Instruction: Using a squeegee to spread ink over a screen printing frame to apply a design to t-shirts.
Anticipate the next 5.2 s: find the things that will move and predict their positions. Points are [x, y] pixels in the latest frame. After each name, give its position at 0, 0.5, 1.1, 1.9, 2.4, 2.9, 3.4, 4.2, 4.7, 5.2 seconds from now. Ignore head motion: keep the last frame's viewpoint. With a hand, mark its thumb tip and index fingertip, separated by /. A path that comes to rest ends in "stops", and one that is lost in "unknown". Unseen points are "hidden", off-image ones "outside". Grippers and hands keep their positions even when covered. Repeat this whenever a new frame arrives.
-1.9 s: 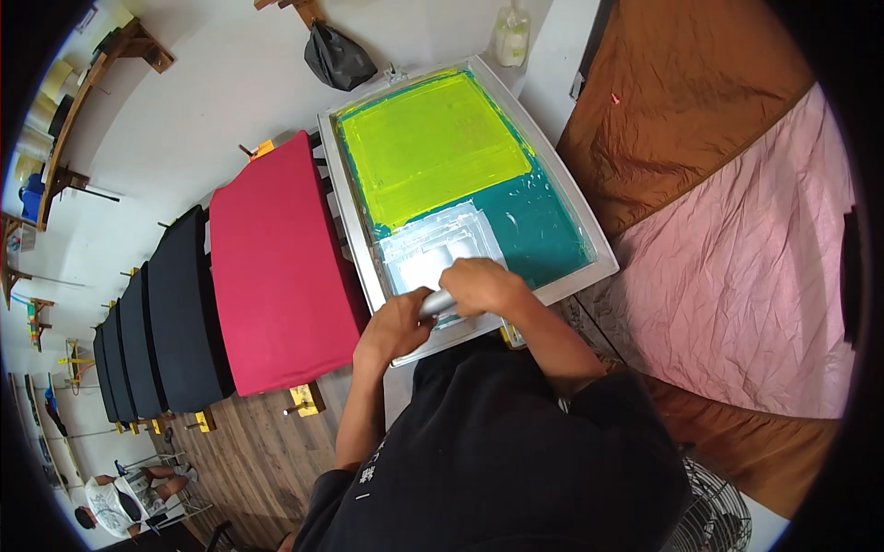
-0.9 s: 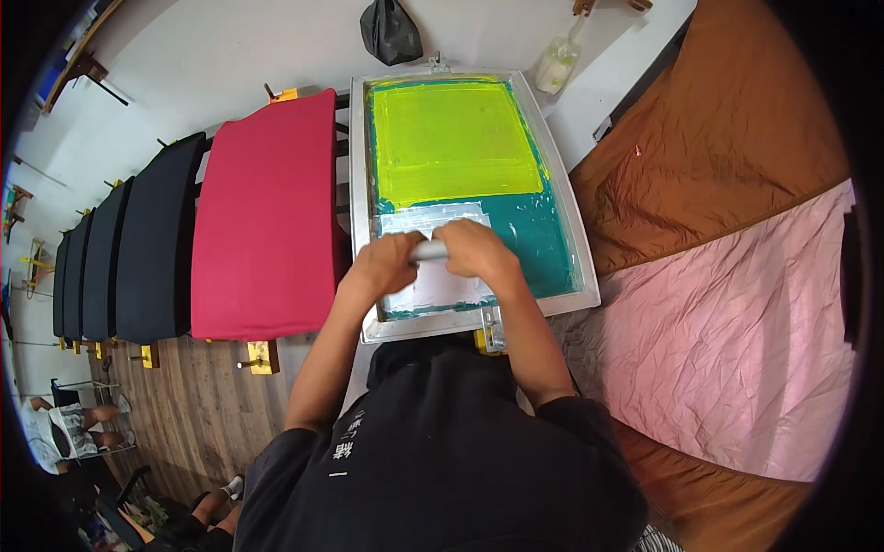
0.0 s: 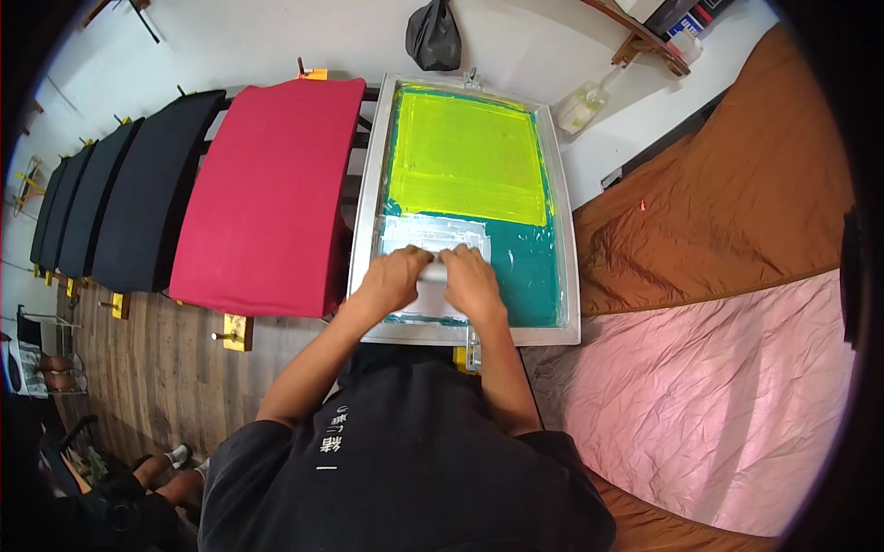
silver-handled squeegee: [434, 270] [459, 273] [470, 285] [472, 247] [481, 308] [483, 248] [483, 287] [473, 273] [472, 286] [469, 299]
left hand: [409, 277]/[428, 259] [439, 281]/[459, 260] [465, 297]/[477, 273] [469, 262]/[477, 242] [474, 319]/[487, 295] [473, 251]/[490, 235] [469, 295]/[482, 276] [459, 273]/[478, 258] [461, 293]/[468, 283] [445, 307]/[469, 283]
right hand: [457, 282]/[448, 262] [484, 282]/[474, 268] [488, 288]/[484, 282] [491, 263]/[490, 256] [500, 309]/[497, 302] [497, 255]/[496, 247] [504, 291]/[501, 286] [490, 276]/[488, 268] [495, 299]/[496, 289] [487, 306]/[483, 290]

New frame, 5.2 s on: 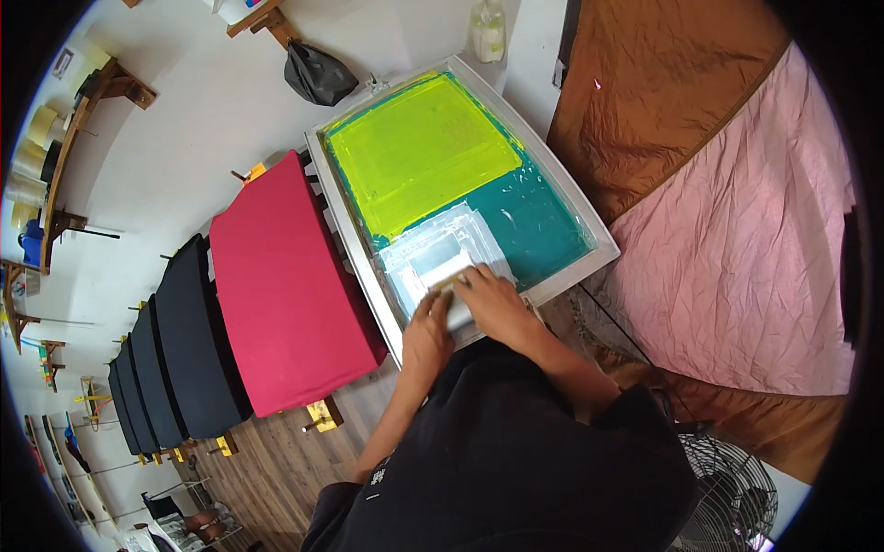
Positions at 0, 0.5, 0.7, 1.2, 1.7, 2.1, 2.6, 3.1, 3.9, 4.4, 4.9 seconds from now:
silver-handled squeegee: [454, 304] [447, 284] [464, 310] [456, 271] [453, 255] [472, 291] [429, 249] [433, 288] [470, 342] [461, 344] [453, 325]
left hand: [437, 324]/[446, 290] [431, 300]/[441, 273] [448, 329]/[460, 295] [455, 288]/[454, 257] [462, 272]/[453, 243] [456, 307]/[469, 272] [430, 263]/[427, 242] [417, 301]/[431, 275] [452, 358]/[463, 331] [443, 361]/[454, 336] [443, 339]/[444, 314]
right hand: [475, 300]/[463, 288] [463, 275]/[456, 268] [485, 305]/[476, 294] [472, 263]/[468, 258] [478, 251]/[471, 246] [486, 282]/[481, 272] [460, 249]/[453, 240] [455, 283]/[450, 273] [495, 337]/[482, 326] [484, 344]/[477, 332] [470, 332]/[457, 300]

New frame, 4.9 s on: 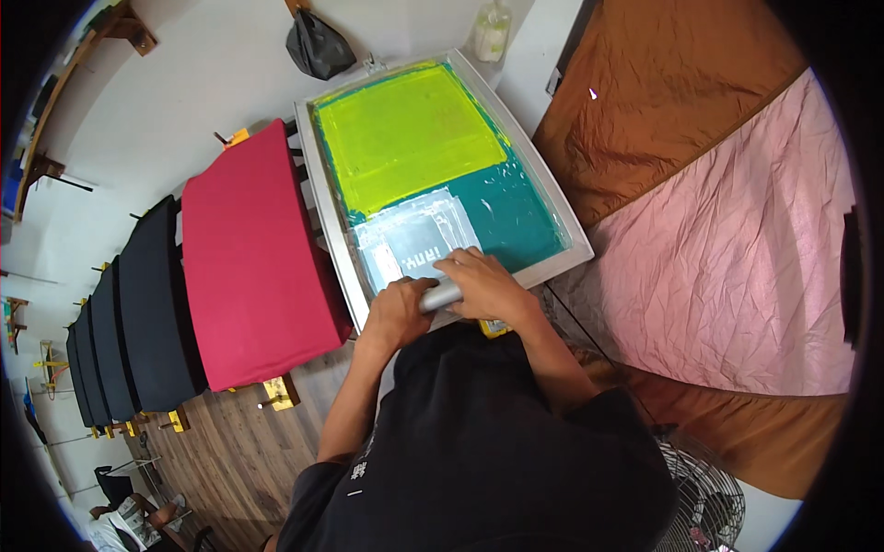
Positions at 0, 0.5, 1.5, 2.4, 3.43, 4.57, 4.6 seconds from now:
silver-handled squeegee: [439, 294] [442, 274] [447, 275] [458, 275] [457, 286] stops
left hand: [427, 309]/[430, 283] [426, 291]/[431, 265] [431, 295]/[435, 264] [440, 297]/[445, 265] [437, 310]/[440, 276] stops
right hand: [457, 302]/[446, 267] [502, 304]/[508, 311] [500, 296]/[514, 307] [507, 293]/[524, 304] [508, 304]/[528, 317] [502, 302]/[522, 315] [501, 302]/[521, 314]

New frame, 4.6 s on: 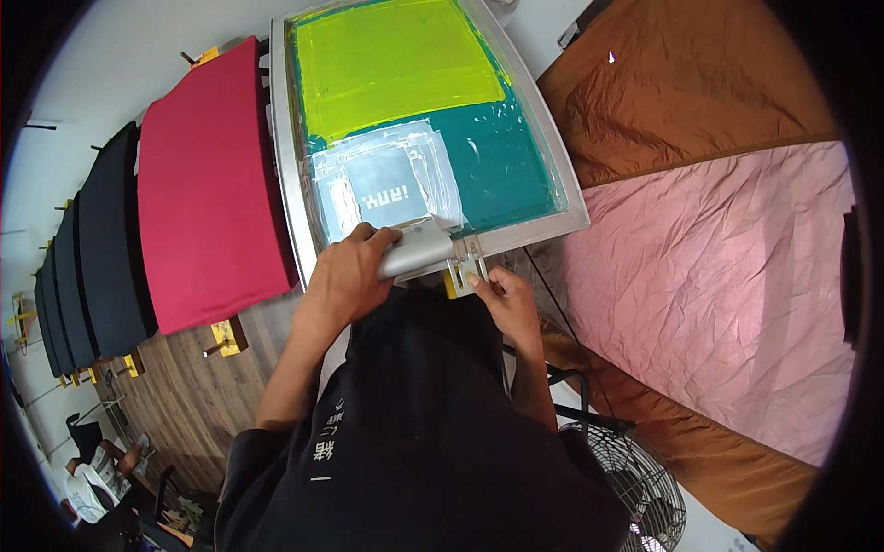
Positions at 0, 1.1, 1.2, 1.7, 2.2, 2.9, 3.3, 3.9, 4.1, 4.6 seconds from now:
silver-handled squeegee: [412, 250] [405, 250] [406, 243] [404, 248] [405, 265] [391, 289] [381, 268] [355, 225] [324, 170] [321, 177]
left hand: [385, 276]/[392, 235] [373, 278]/[383, 238] [373, 273]/[383, 235] [369, 275]/[376, 237] [370, 293]/[378, 260] [364, 319]/[372, 275] [346, 290]/[358, 259] [328, 243]/[339, 228] [311, 195]/[313, 176] [319, 193]/[317, 171]
right hand: [471, 277]/[493, 295] [470, 287]/[493, 303] [472, 285]/[495, 302] [469, 293]/[496, 311] [471, 304]/[494, 319] [463, 321]/[484, 327] [392, 307]/[386, 255] [382, 229]/[369, 219] [353, 176]/[344, 167] [354, 175]/[346, 166]

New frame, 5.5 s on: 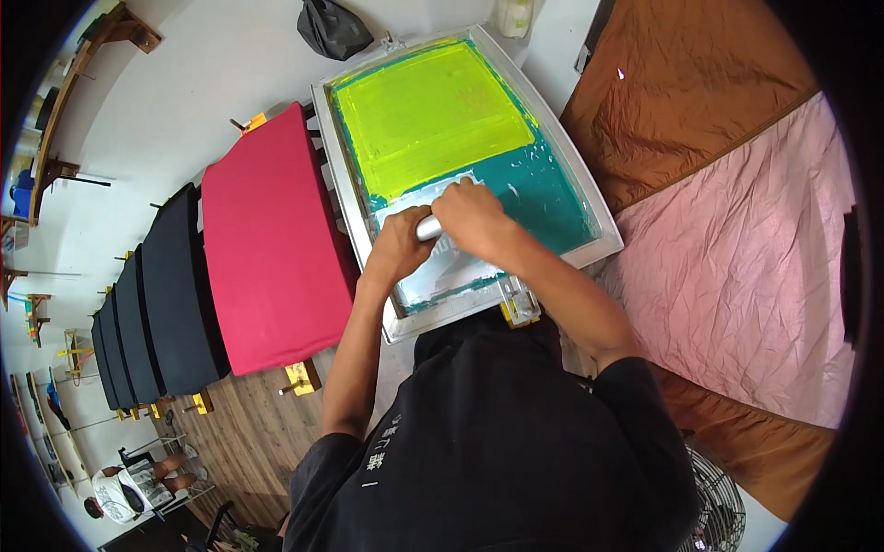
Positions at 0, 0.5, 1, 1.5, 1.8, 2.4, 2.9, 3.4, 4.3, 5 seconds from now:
silver-handled squeegee: [428, 226] [399, 286] [459, 272] [431, 203] [430, 214] [429, 295] [395, 222] [427, 287] [438, 269] [449, 276]
left hand: [431, 242]/[435, 218] [384, 297]/[396, 263] [446, 295]/[453, 259] [428, 223]/[426, 203] [420, 232]/[422, 214] [407, 296]/[427, 285] [390, 242]/[388, 224] [417, 299]/[424, 266] [435, 280]/[435, 257] [447, 287]/[447, 260]
right hand: [456, 228]/[450, 222] [419, 281]/[410, 262] [485, 282]/[465, 259] [457, 207]/[444, 199] [454, 216]/[444, 209] [453, 297]/[447, 284] [420, 220]/[412, 216] [453, 276]/[435, 262] [460, 266]/[452, 256] [473, 272]/[464, 262]

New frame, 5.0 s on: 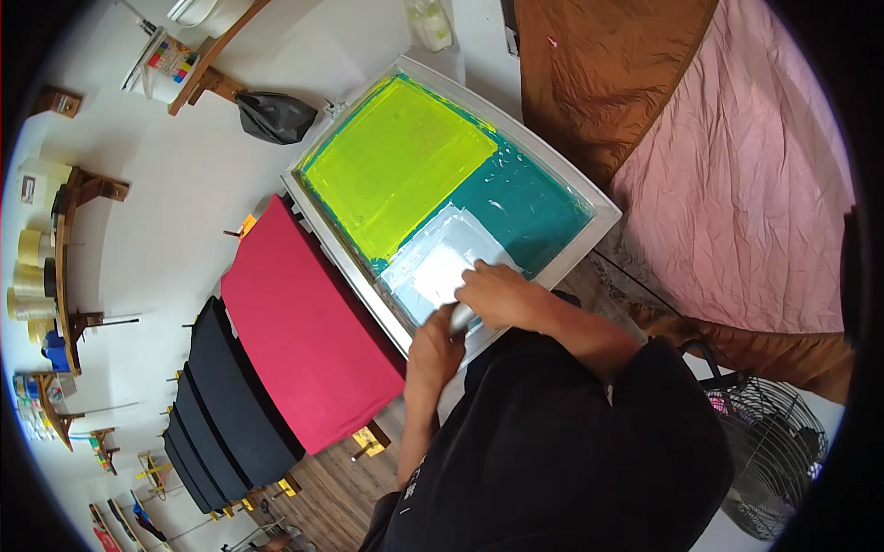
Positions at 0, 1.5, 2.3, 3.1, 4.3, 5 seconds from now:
silver-handled squeegee: [460, 315] [438, 315] [433, 337] [434, 337] [396, 276] [432, 331]
left hand: [461, 326]/[453, 301] [422, 333]/[425, 302] [416, 355]/[417, 332] [420, 355]/[417, 333] [384, 295]/[386, 283] [422, 350]/[416, 332]
right hand: [482, 303]/[469, 296] [455, 302]/[439, 295] [455, 326]/[431, 320] [455, 326]/[435, 320] [417, 268]/[400, 264] [449, 329]/[437, 323]

